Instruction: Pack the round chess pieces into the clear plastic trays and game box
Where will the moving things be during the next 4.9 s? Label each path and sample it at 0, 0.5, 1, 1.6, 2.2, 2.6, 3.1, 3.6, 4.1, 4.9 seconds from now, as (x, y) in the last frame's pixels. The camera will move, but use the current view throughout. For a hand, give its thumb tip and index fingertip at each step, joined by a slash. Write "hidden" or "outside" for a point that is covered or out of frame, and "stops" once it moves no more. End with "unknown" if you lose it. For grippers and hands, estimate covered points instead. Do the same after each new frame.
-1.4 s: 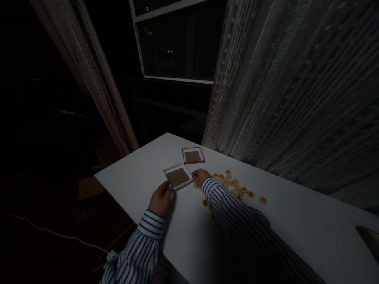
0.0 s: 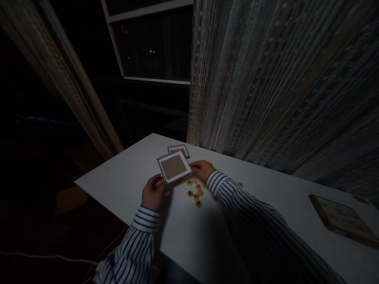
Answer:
white square box tray with brown bottom: (174, 167) (183, 166) (194, 167) (207, 171) (221, 173) (229, 177) (240, 183) (256, 194) (266, 200) (266, 203)
left hand: (166, 181)/(162, 175) (174, 181)/(170, 175) (183, 182)/(180, 175) (198, 185)/(193, 176) (211, 187)/(205, 178) (218, 190)/(215, 181) (229, 196)/(224, 186) (241, 204)/(237, 194) (251, 209)/(247, 199) (252, 213)/(249, 202)
right hand: (192, 169)/(187, 167) (201, 170)/(195, 168) (212, 173)/(206, 171) (226, 178)/(219, 176) (238, 185)/(234, 181) (247, 191)/(243, 187) (261, 202)/(256, 195) (279, 216)/(273, 206) (289, 225)/(281, 213) (288, 227)/(280, 215)

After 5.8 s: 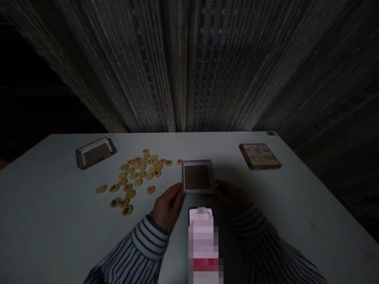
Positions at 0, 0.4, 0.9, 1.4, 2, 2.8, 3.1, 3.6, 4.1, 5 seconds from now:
left hand: (183, 194)/(184, 184) (183, 195)/(185, 187) (183, 197)/(187, 189) (183, 198)/(187, 190) (183, 198)/(187, 191) (183, 199)/(187, 192) (183, 199)/(186, 193) (182, 198)/(185, 193) (180, 198)/(183, 193) (138, 219)/(143, 211)

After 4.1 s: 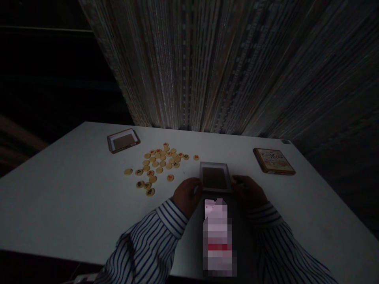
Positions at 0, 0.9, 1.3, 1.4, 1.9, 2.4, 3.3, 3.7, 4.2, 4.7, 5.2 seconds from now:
round wooden chess piece with red character: (153, 179) (153, 179) (153, 179) (153, 179) (153, 179) hidden hidden hidden hidden (154, 177) (152, 171)
left hand: (200, 187)/(202, 183) (170, 194)/(173, 190) (156, 178)/(157, 173) (151, 169)/(152, 164) (145, 158)/(146, 156) (149, 175)/(145, 170) (154, 178)/(150, 176) (154, 178)/(150, 175) (154, 177)/(150, 175) (154, 176)/(150, 175) (152, 170)/(148, 166)
right hand: (233, 182)/(232, 177) (234, 183)/(232, 177) (238, 180)/(237, 176) (240, 178)/(239, 175) (214, 159)/(214, 160) (168, 158)/(167, 156) (170, 164)/(167, 161) (170, 164)/(167, 162) (170, 165)/(167, 161) (172, 164)/(169, 160) (174, 162)/(172, 158)

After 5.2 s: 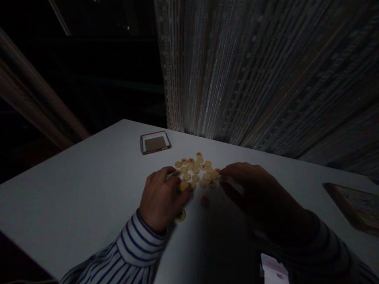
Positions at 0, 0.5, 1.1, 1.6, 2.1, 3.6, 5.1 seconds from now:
round wooden chess piece with red character: (184, 186) (183, 173) (184, 173) (185, 172) (191, 175) (189, 178) (254, 197)
left hand: (188, 187)/(183, 180) (186, 178)/(183, 174) (183, 173)/(186, 177) (184, 172)/(188, 167) (189, 177)/(189, 169) (187, 174)/(184, 173) (243, 193)/(239, 185)
right hand: (224, 184)/(218, 177) (224, 183)/(219, 175) (225, 184)/(219, 177) (225, 184)/(219, 177) (225, 185)/(219, 177) (238, 187)/(230, 172) (269, 196)/(250, 183)

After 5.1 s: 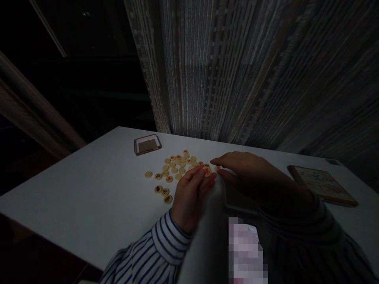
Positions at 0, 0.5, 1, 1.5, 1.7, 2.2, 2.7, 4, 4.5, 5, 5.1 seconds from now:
round wooden chess piece with red character: (207, 170) (221, 170) (236, 179) (262, 190) (262, 194) (264, 196) (263, 197) hidden hidden hidden hidden
left hand: (204, 171)/(203, 166) (221, 168)/(222, 166) (231, 177)/(232, 175) (227, 191)/(228, 184) (227, 195)/(228, 187) (224, 195)/(226, 187) stops
right hand: (221, 171)/(211, 164) (226, 177)/(219, 168) (236, 184)/(232, 176) (264, 198)/(260, 188) (264, 201)/(259, 194) (266, 203)/(260, 196) (266, 204)/(259, 197) (259, 208)/(250, 203) (259, 211)/(250, 206) (258, 213)/(250, 209) (258, 213)/(250, 210)

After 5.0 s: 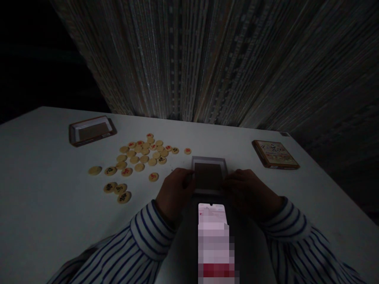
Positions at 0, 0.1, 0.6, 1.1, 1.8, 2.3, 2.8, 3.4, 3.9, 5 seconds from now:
right hand: (225, 191)/(218, 190) (225, 192)/(218, 190) (226, 193)/(217, 189) (229, 193)/(218, 188) (232, 195)/(219, 190) (232, 195)/(219, 190) (231, 195)/(219, 190) (232, 193)/(222, 188) (226, 189)/(227, 185) (230, 195)/(222, 189)

